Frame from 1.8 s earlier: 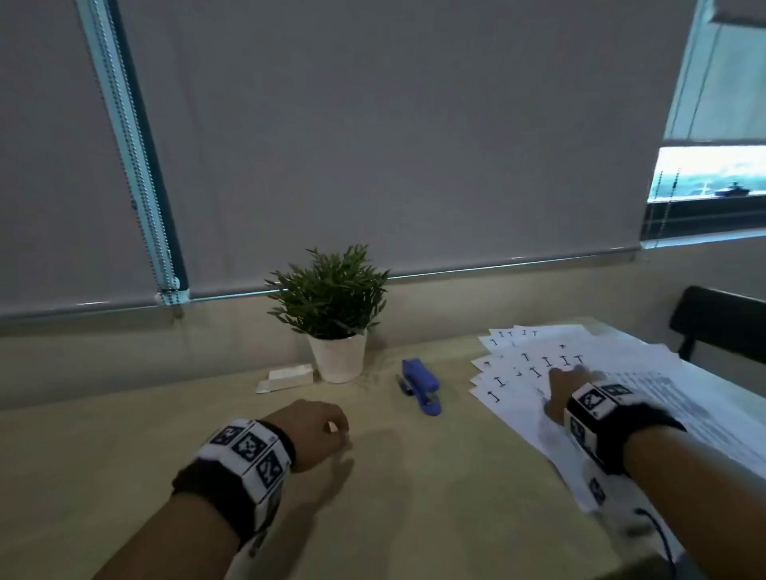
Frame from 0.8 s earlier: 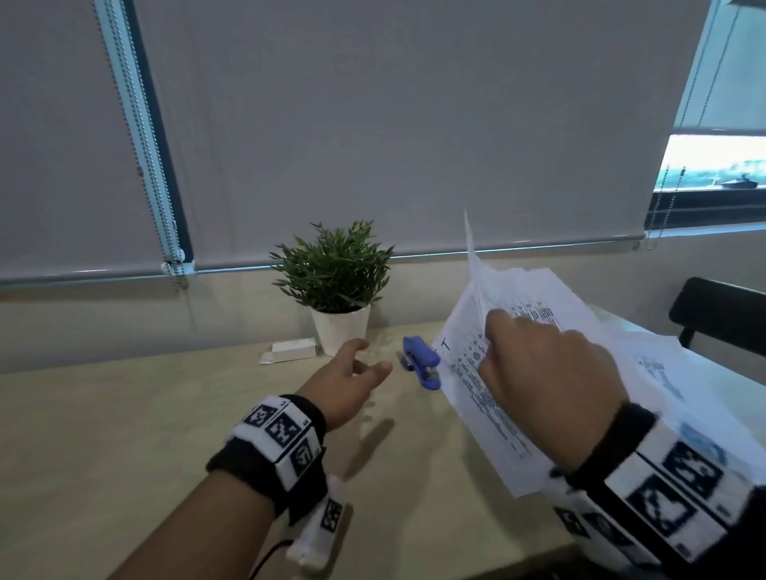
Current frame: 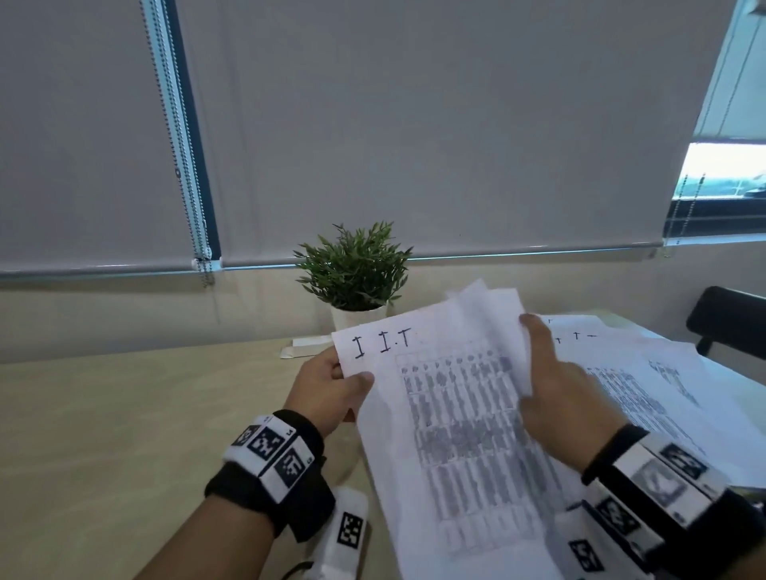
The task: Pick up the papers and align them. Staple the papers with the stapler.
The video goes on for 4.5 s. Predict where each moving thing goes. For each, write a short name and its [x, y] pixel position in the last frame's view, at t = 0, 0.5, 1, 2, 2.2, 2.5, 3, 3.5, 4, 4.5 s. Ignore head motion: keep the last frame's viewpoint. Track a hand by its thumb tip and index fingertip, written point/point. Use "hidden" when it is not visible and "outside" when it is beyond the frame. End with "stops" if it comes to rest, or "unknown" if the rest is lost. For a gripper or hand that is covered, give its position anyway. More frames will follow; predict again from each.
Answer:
blue stapler: [435, 356] [435, 356] [435, 356] [364, 407] [359, 423] [353, 418] [334, 402] [429, 414] [447, 450] [423, 413]
set of printed sheets marked I.T.: [464, 437] [364, 341] [364, 477] [376, 488] [368, 490] [362, 492] [369, 492] [348, 480] [362, 500] [362, 501]
left hand: [367, 378]/[371, 352] [280, 299]/[191, 222] [301, 484]/[303, 424] [329, 495]/[336, 426] [329, 493]/[333, 428] [329, 489]/[333, 425] [330, 492]/[331, 428] [354, 492]/[340, 414] [408, 516]/[399, 436] [408, 514]/[392, 436]
right hand: [530, 396]/[524, 309] [420, 316]/[443, 246] [398, 407]/[400, 369] [376, 408]/[372, 414] [348, 424]/[356, 393] [353, 408]/[362, 403] [334, 384]/[343, 385] [428, 401]/[420, 391] [437, 423]/[455, 435] [420, 395]/[434, 406]

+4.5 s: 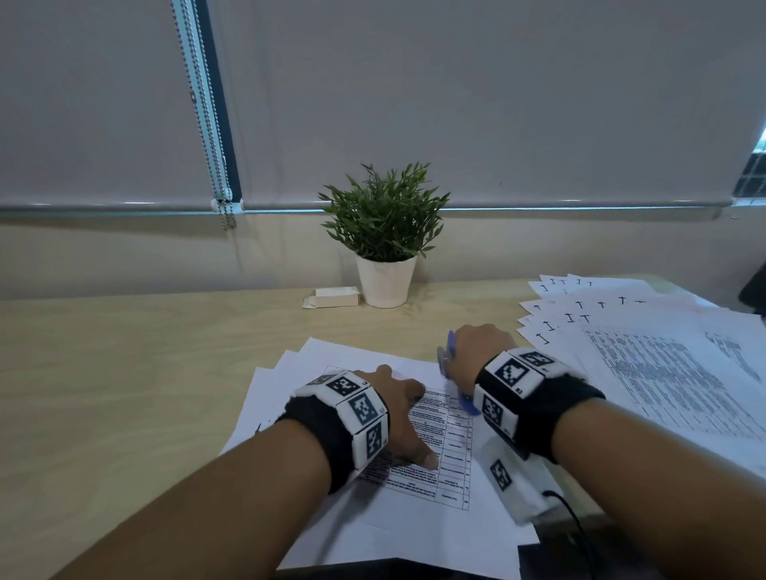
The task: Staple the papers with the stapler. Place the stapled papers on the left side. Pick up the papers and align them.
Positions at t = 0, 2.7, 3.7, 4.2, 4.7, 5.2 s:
set of printed sheets marked I.T.: [389, 454] hidden [332, 271] [349, 274] [350, 278] [354, 264]

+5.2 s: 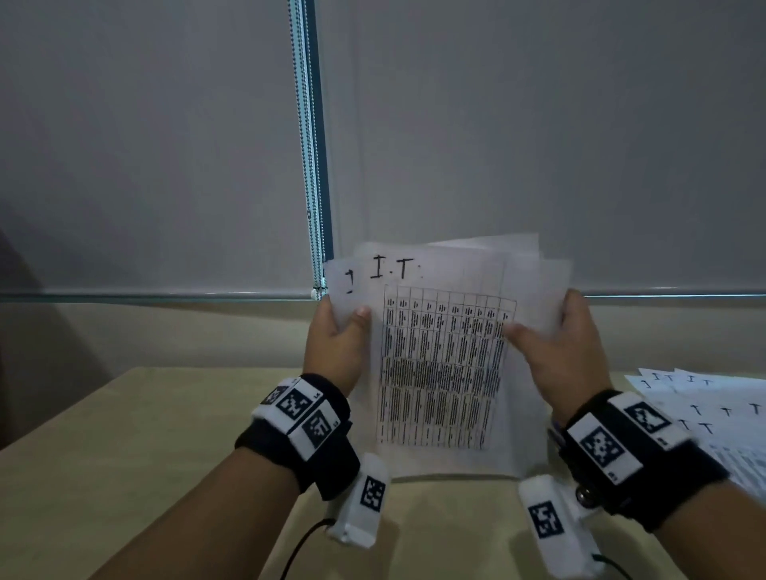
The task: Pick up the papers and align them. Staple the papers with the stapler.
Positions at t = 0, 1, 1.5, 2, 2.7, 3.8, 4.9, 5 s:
blue stapler: hidden [577, 435] [577, 435] [580, 445] [541, 199] [536, 288] [533, 459] [547, 460]
set of printed sheets marked I.T.: [443, 366] [463, 389] [444, 373] [442, 382] [469, 383] [359, 386] [152, 493] [152, 493]
left hand: [364, 303]/[364, 287] [370, 266]/[387, 281] [374, 296]/[376, 285] [368, 293]/[376, 287] [426, 289]/[427, 299] [293, 316]/[307, 312] [231, 399]/[249, 389] [292, 395]/[309, 390]
right hand: [502, 322]/[529, 292] [520, 329]/[527, 307] [509, 317]/[510, 297] [572, 414]/[571, 411] [455, 244]/[466, 211] [494, 292]/[536, 262] [539, 443]/[556, 419] [537, 430]/[567, 417]

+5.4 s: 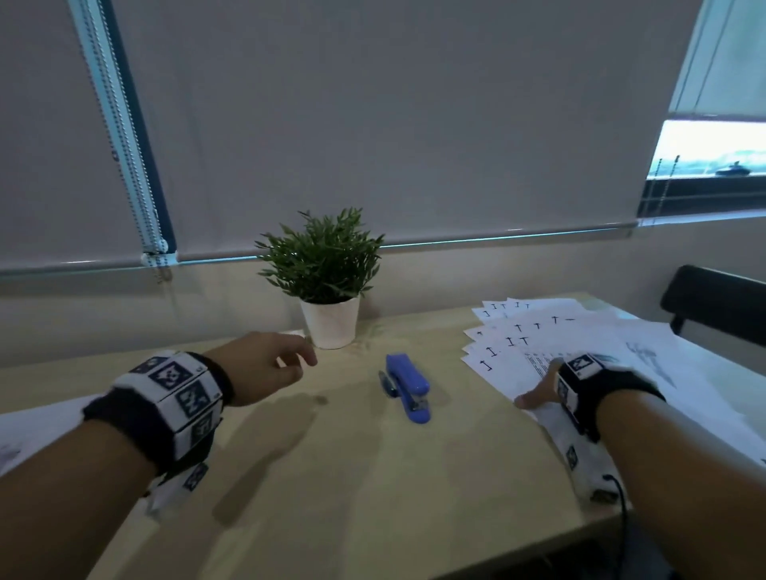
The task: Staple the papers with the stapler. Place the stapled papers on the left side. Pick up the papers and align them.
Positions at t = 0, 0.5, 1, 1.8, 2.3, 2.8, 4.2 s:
blue stapler: [407, 386] [407, 386] [407, 386] [407, 384] [309, 424] [288, 412] [386, 460]
set of printed sheets marked I.T.: [592, 401] [561, 316] [313, 407] [276, 507] [272, 519] [283, 516] [288, 498]
left hand: [305, 366]/[318, 364] [328, 367]/[338, 361] [216, 376]/[211, 350] [213, 486]/[259, 452] [271, 511]/[289, 430] [268, 524]/[290, 441] [352, 508]/[338, 434]
right hand: [508, 405]/[553, 385] [560, 329]/[563, 321] [263, 484]/[286, 430] [408, 385]/[407, 371] [312, 418]/[307, 397] [297, 410]/[298, 390] [375, 435]/[384, 423]

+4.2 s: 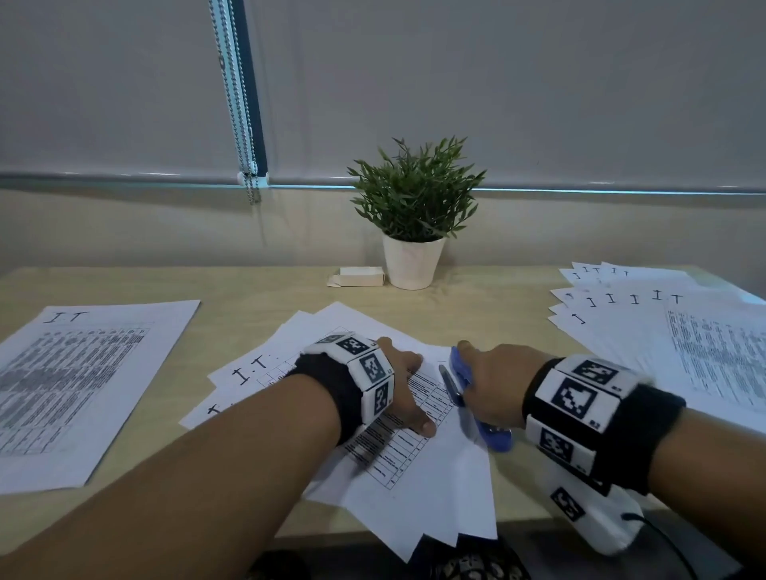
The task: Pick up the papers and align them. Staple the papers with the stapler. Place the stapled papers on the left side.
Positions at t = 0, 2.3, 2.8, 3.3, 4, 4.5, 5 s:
blue stapler: [475, 401] hidden hidden hidden hidden [502, 309] [502, 309]
set of printed sheets marked I.T.: [365, 419] [378, 384] [378, 384] [376, 386] [371, 390] [379, 209] [378, 252]

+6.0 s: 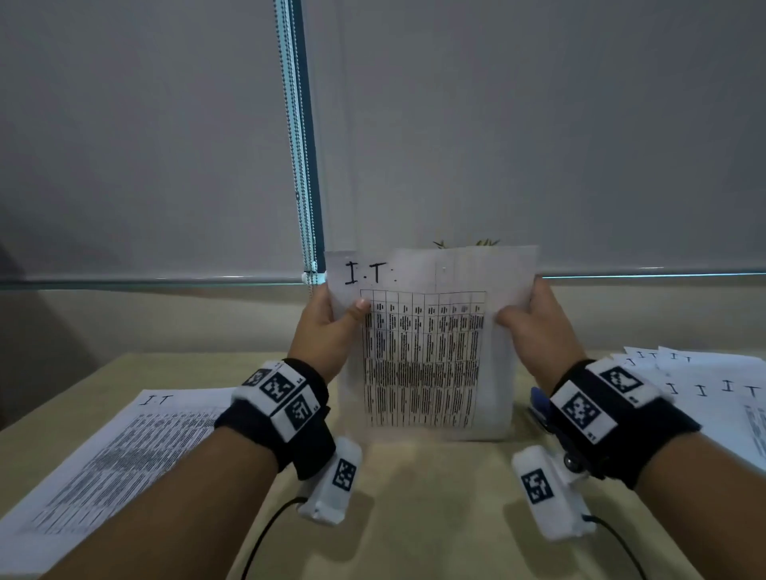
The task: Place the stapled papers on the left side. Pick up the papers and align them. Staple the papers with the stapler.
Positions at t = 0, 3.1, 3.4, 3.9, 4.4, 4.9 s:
set of printed sheets marked I.T.: [427, 353] [177, 451] stops
set of printed sheets marked I.T.: [733, 413] [733, 413] [733, 413] outside outside [530, 440]

